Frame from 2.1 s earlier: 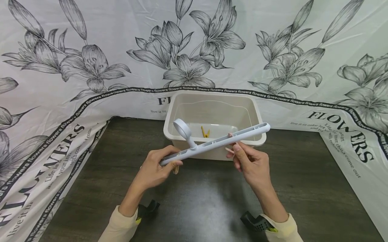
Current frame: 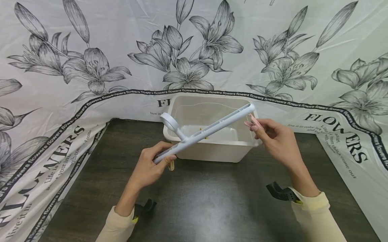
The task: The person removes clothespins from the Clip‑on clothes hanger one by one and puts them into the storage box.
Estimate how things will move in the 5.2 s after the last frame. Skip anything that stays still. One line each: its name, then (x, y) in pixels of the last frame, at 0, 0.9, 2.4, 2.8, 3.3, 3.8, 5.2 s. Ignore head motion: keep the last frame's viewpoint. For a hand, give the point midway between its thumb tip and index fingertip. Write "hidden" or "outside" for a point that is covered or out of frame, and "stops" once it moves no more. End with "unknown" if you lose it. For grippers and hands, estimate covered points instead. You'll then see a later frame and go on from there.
pale blue clip-on hanger: (187, 143) (188, 143) (189, 146) (191, 149) (197, 154) (200, 157) (210, 163)
pink clothespin: (253, 124) (249, 115) hidden hidden hidden hidden hidden
left hand: (174, 155) (174, 156) (176, 158) (178, 160) (181, 162) (184, 165) (188, 164)
right hand: (251, 125) (246, 114) (258, 113) (265, 121) (260, 133) (234, 146) (219, 170)

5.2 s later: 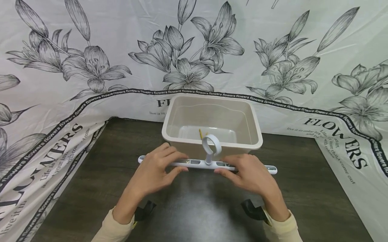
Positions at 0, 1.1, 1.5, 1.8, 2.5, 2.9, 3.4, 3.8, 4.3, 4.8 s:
pale blue clip-on hanger: (209, 165) (236, 151) (242, 149) (244, 148) (245, 151) (246, 152) stops
orange clothespin: hidden (179, 143) (183, 140) (186, 139) (187, 144) (188, 145) stops
beige clothespin: hidden (199, 147) (203, 145) (205, 144) (206, 148) stops
left hand: (186, 165) (170, 130) (174, 130) (177, 134) (174, 139) (174, 140) (176, 138) (175, 136) stops
right hand: (217, 172) (243, 158) (250, 157) (253, 156) (254, 159) (254, 160) stops

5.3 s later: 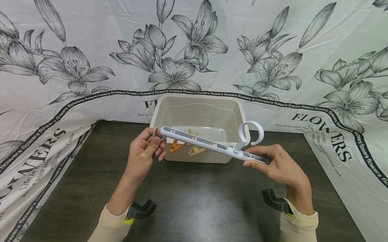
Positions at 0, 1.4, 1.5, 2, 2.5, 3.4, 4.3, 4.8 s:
pale blue clip-on hanger: (235, 152) (234, 153) (234, 153) (239, 151) (238, 151) (245, 146) stops
light gray clothespin: (155, 134) (154, 134) (154, 134) (157, 136) (158, 137) (153, 128) (166, 111) (170, 113)
orange clothespin: (176, 147) (187, 157) (185, 153) (191, 150) (191, 151) (197, 143) stops
beige clothespin: (195, 150) (197, 151) (197, 150) (202, 148) (203, 148) (209, 142) stops
left hand: (159, 138) (157, 137) (158, 136) (158, 136) (159, 138) (153, 129) (165, 113) (169, 113)
right hand: (243, 161) (241, 162) (242, 160) (246, 159) (246, 158) (252, 155) stops

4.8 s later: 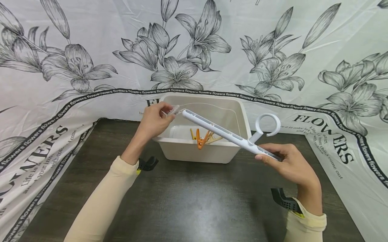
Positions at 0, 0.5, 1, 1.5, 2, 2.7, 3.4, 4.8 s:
pale blue clip-on hanger: (249, 146) (249, 146) (249, 146) (248, 146) (245, 147) (243, 150) stops
orange clothespin: (201, 141) (201, 141) (201, 141) (200, 142) (198, 141) (193, 143) (190, 143) (189, 141)
beige clothespin: (212, 140) (212, 140) (212, 139) (211, 140) (209, 142) (206, 146) stops
left hand: (172, 112) (170, 110) (172, 118) (183, 131) (198, 141) (196, 148) (195, 148) (193, 143)

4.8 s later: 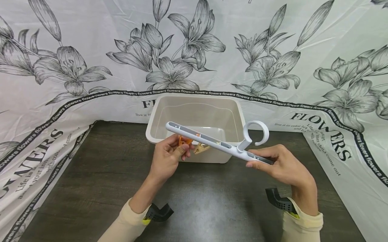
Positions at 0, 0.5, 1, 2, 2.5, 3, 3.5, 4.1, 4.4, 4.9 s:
pale blue clip-on hanger: (238, 152) (239, 152) (240, 152) (240, 153) (239, 152) (239, 153) (243, 151) (242, 149) (242, 149) (248, 147)
orange clothespin: (184, 142) (186, 141) (186, 140) (187, 139) (186, 146) (184, 143) (176, 135) (179, 139) stops
beige clothespin: (201, 149) (202, 147) (201, 148) (201, 148) (202, 149) (201, 149) (204, 148) (204, 145) (204, 145) (208, 141)
left hand: (188, 143) (190, 143) (189, 141) (186, 140) (193, 146) (191, 144) (182, 138) (184, 141) (182, 143) (180, 144)
right hand: (246, 159) (247, 160) (247, 160) (248, 161) (249, 161) (248, 162) (250, 159) (250, 158) (250, 158) (254, 157)

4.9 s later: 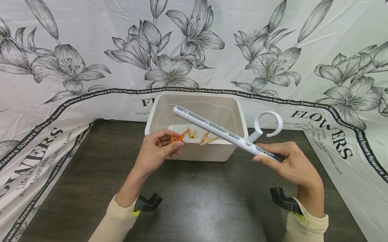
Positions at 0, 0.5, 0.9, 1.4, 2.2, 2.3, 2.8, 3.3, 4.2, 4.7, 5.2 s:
pale blue clip-on hanger: (247, 145) (247, 145) (248, 145) (248, 144) (251, 144) (251, 144) (250, 144) (250, 143) (244, 147) (240, 150) (239, 151)
orange clothespin: (177, 138) (172, 134) (170, 129) (169, 116) (174, 112) (174, 114) hidden hidden hidden hidden hidden
beige clothespin: (207, 139) (208, 139) (209, 139) (209, 138) (211, 137) (212, 137) (212, 137) (212, 137) (204, 142) (202, 146) (202, 151)
left hand: (179, 142) (173, 134) (170, 128) (167, 114) (174, 109) (174, 109) (175, 103) (174, 110) (196, 138) (205, 146) (205, 154)
right hand: (254, 156) (255, 155) (255, 154) (256, 154) (259, 154) (259, 153) (259, 153) (258, 153) (252, 156) (248, 159) (247, 160)

